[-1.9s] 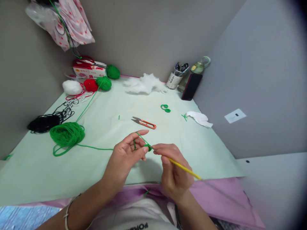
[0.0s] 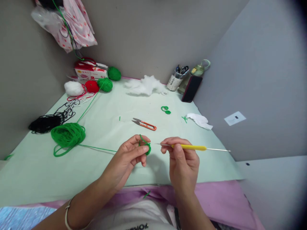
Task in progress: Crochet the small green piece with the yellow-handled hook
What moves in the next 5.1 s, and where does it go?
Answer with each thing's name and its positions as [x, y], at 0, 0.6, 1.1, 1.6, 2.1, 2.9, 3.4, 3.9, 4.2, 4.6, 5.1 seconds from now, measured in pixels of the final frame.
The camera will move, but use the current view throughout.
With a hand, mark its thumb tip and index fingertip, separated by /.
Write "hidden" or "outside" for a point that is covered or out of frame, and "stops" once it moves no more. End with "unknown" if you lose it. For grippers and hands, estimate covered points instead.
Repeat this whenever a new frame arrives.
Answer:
yellow-handled crochet hook: [190, 147] [186, 148] [187, 148] [188, 149] [188, 152] [179, 155] [182, 144] [175, 181] [189, 155] [187, 149] [168, 173]
small green crochet piece: [148, 149] [148, 151] [147, 151] [147, 152] [147, 152] [154, 154] [152, 151] [150, 151] [150, 148] [148, 148] [150, 154]
left hand: [152, 145]/[150, 143] [153, 145]/[150, 147] [152, 145]/[149, 147] [152, 145]/[149, 149] [153, 145]/[149, 149] [158, 154]/[151, 135] [153, 147]/[151, 137] [155, 149]/[148, 133] [155, 145]/[151, 134] [150, 144]/[148, 132] [155, 144]/[155, 135]
right hand: [175, 143]/[167, 145] [170, 145]/[161, 147] [171, 145]/[162, 148] [170, 147]/[162, 149] [169, 148]/[161, 150] [160, 150]/[155, 150] [170, 143]/[164, 146] [156, 160]/[148, 154] [168, 149]/[161, 148] [170, 146]/[163, 149] [156, 153]/[151, 147]

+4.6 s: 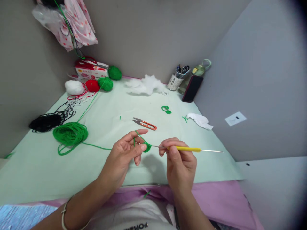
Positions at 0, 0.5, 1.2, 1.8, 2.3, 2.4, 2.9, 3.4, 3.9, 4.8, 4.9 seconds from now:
yellow-handled crochet hook: [187, 149] [167, 172] [183, 145] [189, 158] [189, 154] [184, 148] [185, 148] [185, 161] [190, 154] [179, 147] [178, 145]
small green crochet piece: [147, 148] [150, 153] [151, 150] [148, 147] [147, 146] [148, 147] [151, 151] [149, 148] [148, 149] [151, 147] [151, 148]
left hand: [149, 144]/[147, 132] [154, 143]/[154, 135] [152, 146]/[153, 136] [152, 144]/[152, 134] [152, 142]/[153, 136] [152, 142]/[151, 134] [152, 146]/[153, 136] [154, 145]/[153, 135] [151, 144]/[150, 133] [153, 145]/[153, 136] [152, 145]/[153, 138]
right hand: [170, 145]/[162, 148] [156, 152]/[151, 146] [170, 144]/[162, 146] [168, 149]/[160, 148] [168, 148]/[160, 146] [167, 145]/[160, 147] [172, 146]/[162, 147] [165, 151]/[157, 148] [171, 148]/[163, 150] [163, 143]/[157, 143] [165, 141]/[160, 143]

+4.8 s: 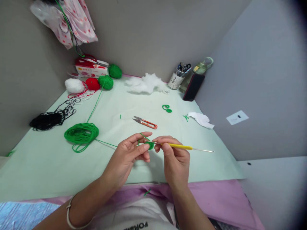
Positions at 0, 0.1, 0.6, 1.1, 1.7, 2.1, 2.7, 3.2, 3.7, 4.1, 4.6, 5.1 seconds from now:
yellow-handled crochet hook: [179, 146] [178, 144] [189, 160] [163, 180] [181, 158] [180, 147] [176, 141] [183, 143] [162, 179] [181, 150] [179, 144] [173, 145]
small green crochet piece: [151, 146] [151, 146] [149, 148] [152, 148] [150, 147] [152, 148] [152, 144] [150, 145] [153, 146] [153, 146] [151, 144] [145, 149]
left hand: [153, 144]/[153, 134] [152, 144]/[153, 136] [150, 145]/[151, 134] [156, 147]/[153, 133] [154, 142]/[156, 136] [157, 147]/[155, 134] [153, 142]/[155, 133] [151, 141]/[153, 134] [154, 146]/[153, 132] [156, 144]/[155, 131] [153, 141]/[152, 131] [148, 146]/[147, 132]
right hand: [163, 142]/[157, 142] [166, 140]/[159, 142] [168, 151]/[159, 150] [157, 155]/[148, 150] [163, 148]/[156, 144] [163, 143]/[157, 143] [166, 138]/[160, 140] [170, 141]/[161, 143] [154, 155]/[146, 150] [162, 144]/[155, 144] [164, 140]/[158, 140] [158, 144]/[151, 144]

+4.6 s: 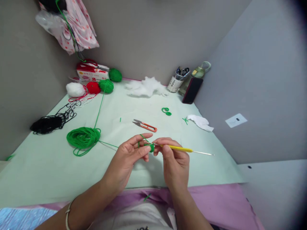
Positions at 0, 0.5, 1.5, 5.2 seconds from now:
yellow-handled crochet hook: [179, 148] [173, 149] [172, 153] [161, 161]
small green crochet piece: [152, 148] [145, 153] [129, 151] [129, 149]
left hand: [153, 144]/[152, 135] [149, 150]/[148, 136] [133, 146]/[132, 147] [133, 142]/[129, 140]
right hand: [164, 144]/[158, 144] [158, 148]/[152, 147] [155, 148]/[143, 150] [235, 137]/[217, 130]

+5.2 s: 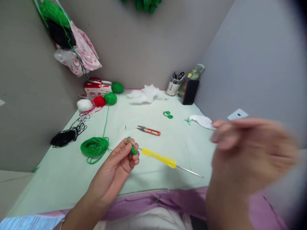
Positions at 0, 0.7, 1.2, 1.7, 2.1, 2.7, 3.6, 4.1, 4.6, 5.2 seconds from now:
yellow-handled crochet hook: [161, 158] [178, 155] [175, 155] [173, 159] [170, 150] [179, 156] [161, 178] [172, 147] [177, 167] [173, 157]
small green crochet piece: [133, 150] [147, 154] [143, 155] [147, 157] [149, 154] [148, 155] [147, 158] [149, 154] stops
left hand: [136, 143]/[133, 143] [151, 152]/[150, 145] [146, 152]/[146, 145] [153, 155]/[143, 134] [149, 154]/[141, 133] [150, 156]/[140, 131] [150, 151]/[149, 139] [150, 151]/[150, 142] [150, 154]/[146, 139] [152, 153]/[149, 138]
right hand: [218, 132]/[203, 127] [163, 153]/[159, 151] [164, 152]/[157, 154] [159, 155]/[151, 156] [162, 147]/[157, 150] [164, 154]/[155, 155] [156, 157]/[147, 153] [162, 146]/[156, 149] [159, 160]/[150, 156] [155, 153]/[148, 151]

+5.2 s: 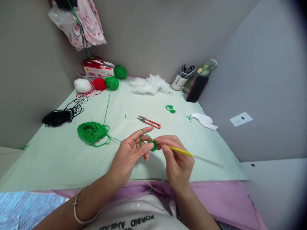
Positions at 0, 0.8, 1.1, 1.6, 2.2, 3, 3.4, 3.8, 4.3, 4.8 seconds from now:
yellow-handled crochet hook: [181, 151] [185, 140] [181, 169] [183, 148] [183, 147] [185, 170] [189, 158] [185, 148] [185, 149] [186, 146]
right hand: [161, 145]/[154, 142] [175, 139]/[166, 142] [162, 154]/[153, 149] [168, 144]/[160, 144] [167, 142]/[160, 142] [165, 157]/[157, 151] [167, 151]/[159, 149] [170, 143]/[161, 143] [165, 146]/[161, 147] [169, 144]/[164, 146]

